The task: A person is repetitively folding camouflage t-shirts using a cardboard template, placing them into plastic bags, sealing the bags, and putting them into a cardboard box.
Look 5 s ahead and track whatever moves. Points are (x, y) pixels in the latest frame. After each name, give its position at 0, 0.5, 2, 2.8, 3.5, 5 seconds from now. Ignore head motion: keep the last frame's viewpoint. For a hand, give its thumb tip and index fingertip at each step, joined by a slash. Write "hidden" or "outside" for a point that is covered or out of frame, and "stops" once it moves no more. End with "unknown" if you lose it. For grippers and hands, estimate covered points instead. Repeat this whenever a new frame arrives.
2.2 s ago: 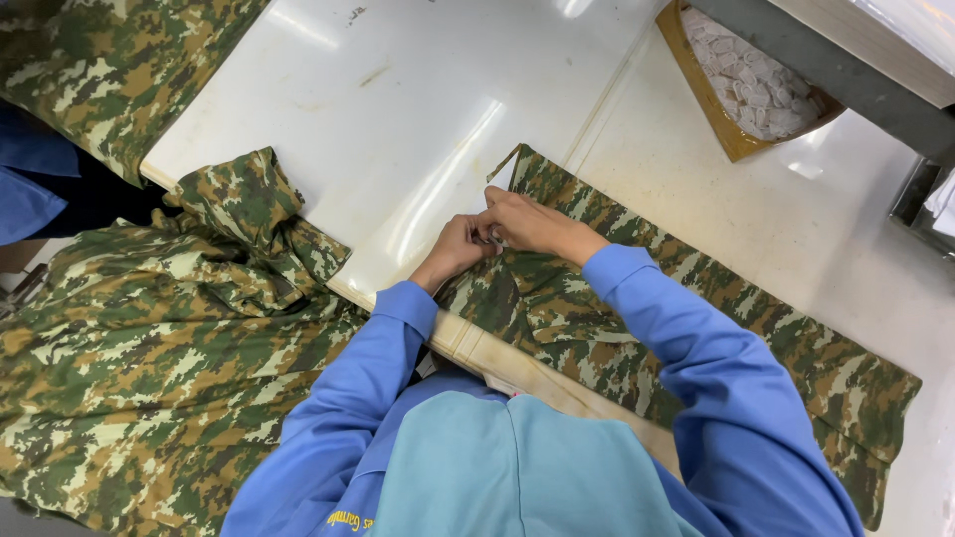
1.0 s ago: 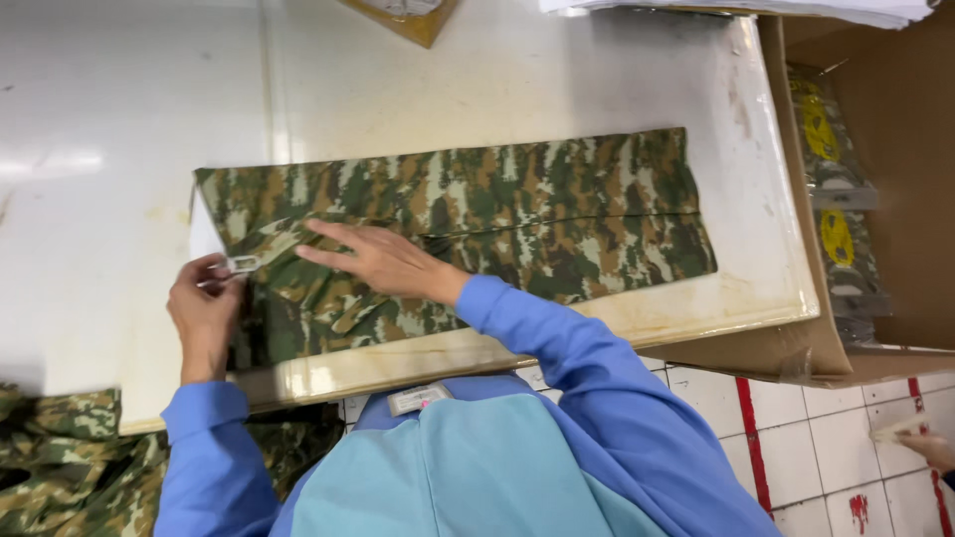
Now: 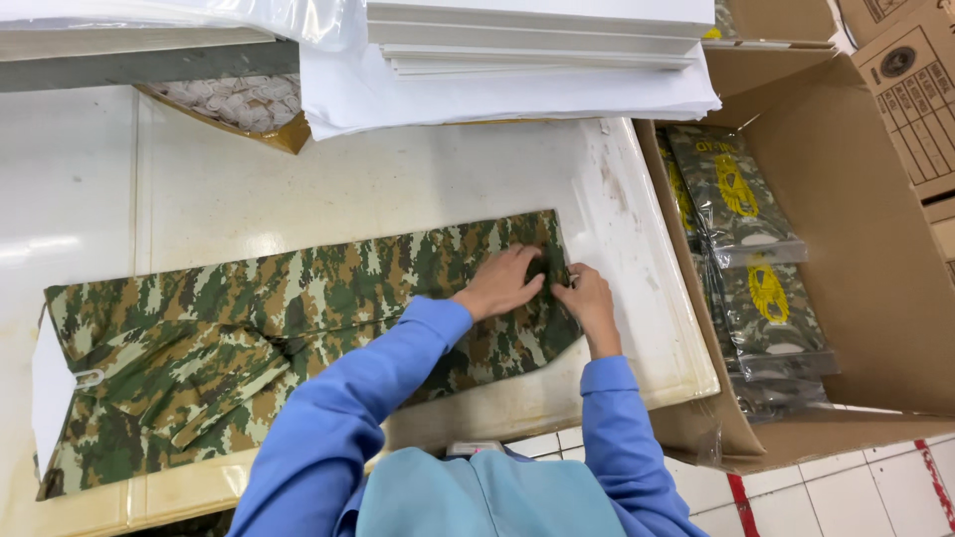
camouflage t-shirt with white cardboard insert: (306, 340) (299, 342) (109, 395) (237, 358) (262, 347) outside
left hand: (546, 286)/(537, 267) (526, 245)/(518, 228) (42, 492)/outside (100, 323)/(102, 304) (179, 305)/(186, 319) outside
right hand: (551, 296)/(566, 280) (551, 368)/(541, 340) (49, 264)/(63, 249) (267, 250)/(297, 255) (317, 274)/(333, 273) (226, 217)/(221, 199)

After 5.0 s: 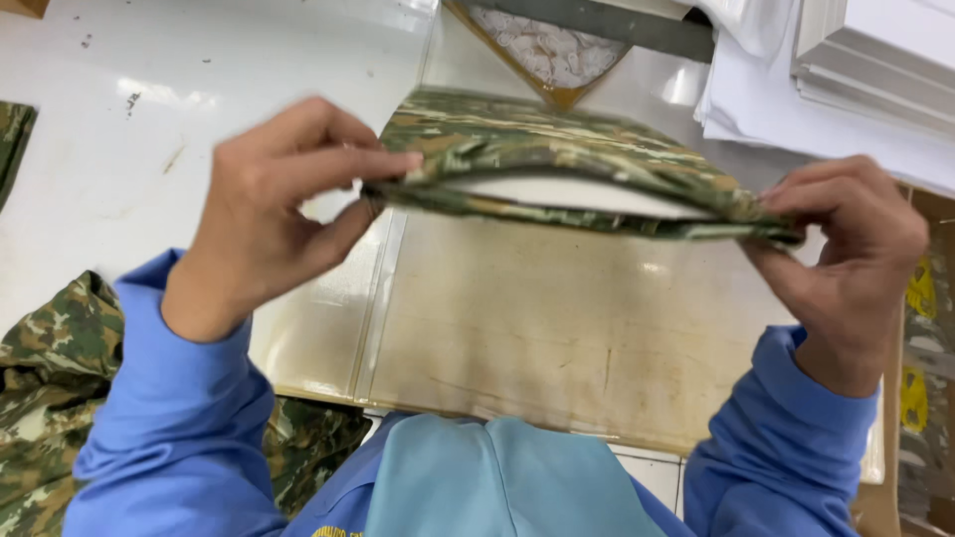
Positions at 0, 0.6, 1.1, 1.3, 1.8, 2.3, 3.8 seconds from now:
camouflage t-shirt with white cardboard insert: (560, 161) (499, 242) (491, 259) (478, 256) (466, 251) (479, 263) (491, 307)
left hand: (382, 188)/(418, 170) (475, 380)/(492, 341) (487, 381)/(495, 378) (479, 385)/(505, 371) (487, 419)/(502, 386) (473, 418)/(497, 414) (494, 396)/(508, 376)
right hand: (729, 228)/(756, 216) (546, 373)/(532, 350) (527, 204)/(522, 176) (526, 175)/(532, 154) (535, 176)/(539, 164) (498, 347)/(484, 321) outside

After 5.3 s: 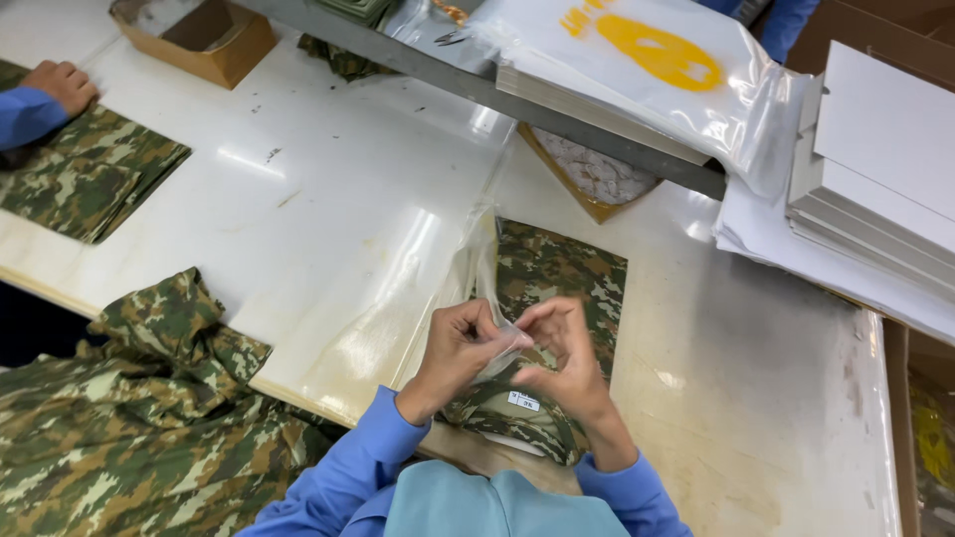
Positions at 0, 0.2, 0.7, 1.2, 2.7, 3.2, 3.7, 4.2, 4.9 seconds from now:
clear plastic bag with yellow emblem: (480, 298) (473, 299) (523, 273) (598, 238) (591, 280) (610, 251) (632, 151) (588, 202) (612, 205)
left hand: (534, 350)/(505, 352) (559, 364)/(524, 355) (546, 322)/(556, 301) (479, 200)/(488, 201) (581, 234)/(591, 230) (617, 138)/(628, 144) unknown
right hand: (535, 363)/(539, 317) (541, 360)/(539, 347) (583, 320)/(578, 264) (752, 268)/(721, 249) (712, 259)/(674, 203) (676, 232)/(685, 181) (806, 191)/(826, 180) (628, 285)/(629, 262) (645, 287)/(642, 274)

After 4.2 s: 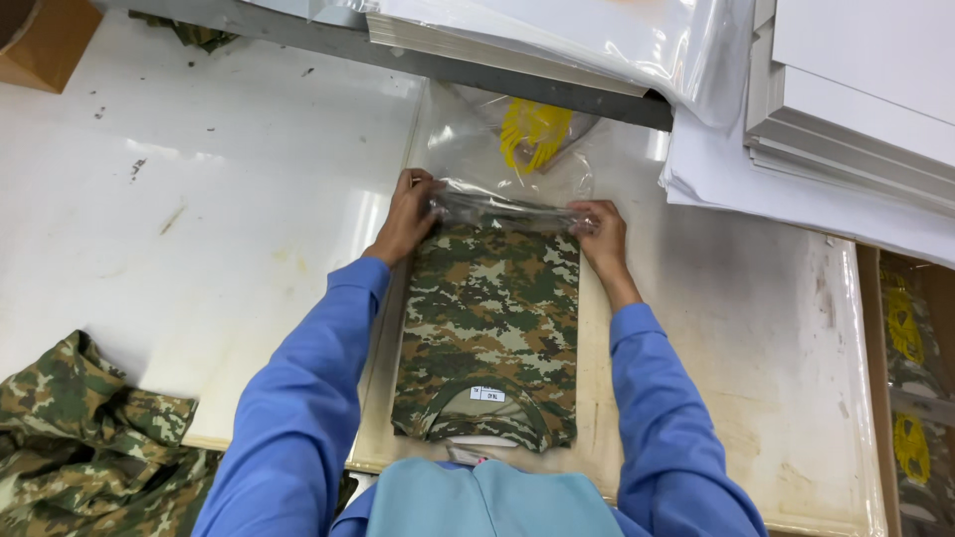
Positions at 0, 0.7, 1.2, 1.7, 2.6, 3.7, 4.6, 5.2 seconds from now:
camouflage t-shirt with white cardboard insert: (489, 328) (489, 328) (489, 328) (489, 328) (489, 328) (489, 328) (484, 339) (491, 303)
clear plastic bag with yellow emblem: (515, 152) (546, 146) (538, 150) (535, 159) (536, 173) (518, 193) (486, 334) (491, 323)
left hand: (442, 218)/(447, 195) (459, 185)/(477, 154) (449, 192)/(478, 157) (446, 203)/(432, 167) (439, 234)/(447, 225) (420, 303)/(415, 295) (404, 422)/(405, 412) (404, 434)/(397, 445)
right hand: (577, 237)/(574, 211) (596, 235)/(590, 222) (581, 258)/(583, 240) (555, 285)/(556, 271) (438, 202)/(438, 204) (575, 323)/(569, 313) (562, 450)/(557, 447) (580, 449)/(582, 425)

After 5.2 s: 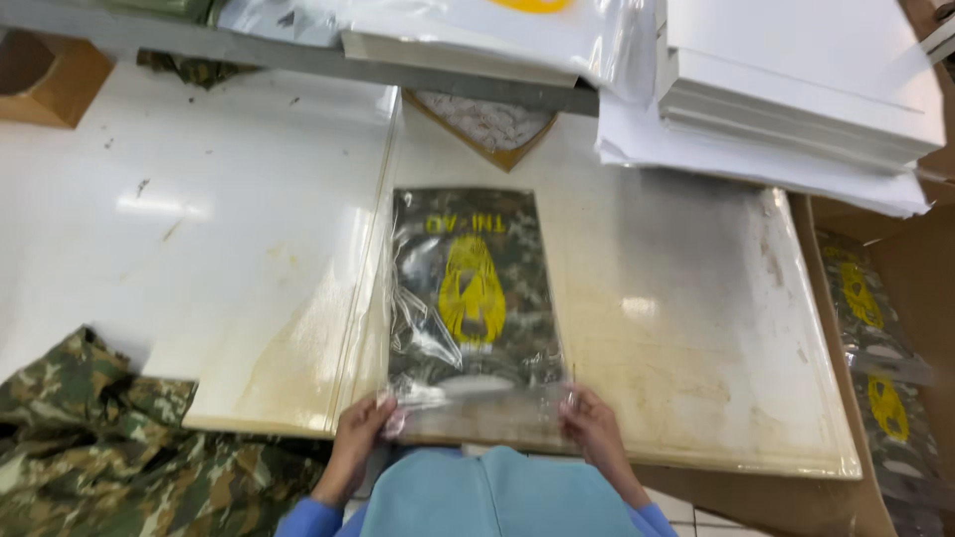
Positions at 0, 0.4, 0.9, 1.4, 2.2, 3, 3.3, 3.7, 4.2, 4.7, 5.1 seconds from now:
camouflage t-shirt with white cardboard insert: (472, 294) (467, 277) (721, 445) outside (904, 304) hidden hidden hidden hidden hidden hidden
clear plastic bag with yellow emblem: (472, 306) (464, 294) (728, 452) outside (919, 304) hidden hidden hidden hidden hidden hidden
camouflage t-shirt: hidden hidden hidden hidden hidden outside outside (27, 492) (412, 188) (533, 311) (539, 298)
left hand: (396, 411)/(390, 422) (420, 418)/(422, 402) (481, 467)/(497, 449) (697, 377)/(684, 342) (717, 393)/(702, 341) (187, 464)/(155, 463) (120, 487)/(104, 489) outside (289, 244)/(297, 222) (434, 366)/(407, 358) (403, 300)/(406, 305)
right hand: (564, 418)/(565, 398) (497, 436)/(478, 420) outside outside (904, 371)/(901, 365) (452, 352)/(439, 345) (328, 392)/(311, 388) outside (576, 188)/(595, 169) (671, 401)/(666, 383) (727, 349)/(725, 340)

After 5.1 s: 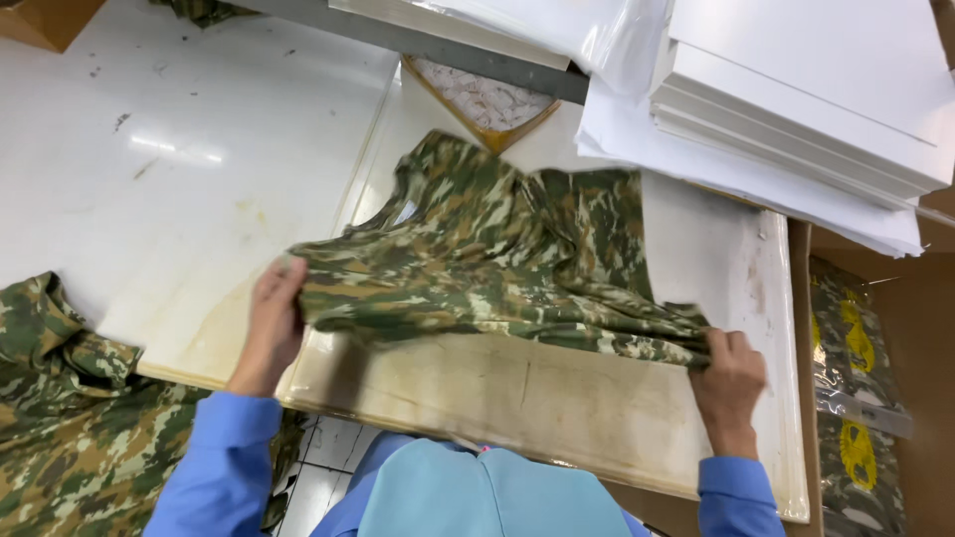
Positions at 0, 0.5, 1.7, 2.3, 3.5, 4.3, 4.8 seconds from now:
camouflage t-shirt: (500, 261) (458, 317) (481, 183) (468, 206) (452, 217) (458, 235) (437, 226)
left hand: (303, 266)/(311, 270) outside (286, 176)/(264, 166) (391, 76)/(379, 39) (200, 326)/(198, 327) (298, 203)/(277, 162) (205, 313)/(160, 305)
right hand: (707, 356)/(708, 350) (877, 329)/(871, 295) (723, 338)/(746, 323) (678, 149)/(693, 129) (694, 416)/(696, 414) (685, 211)/(699, 186) outside

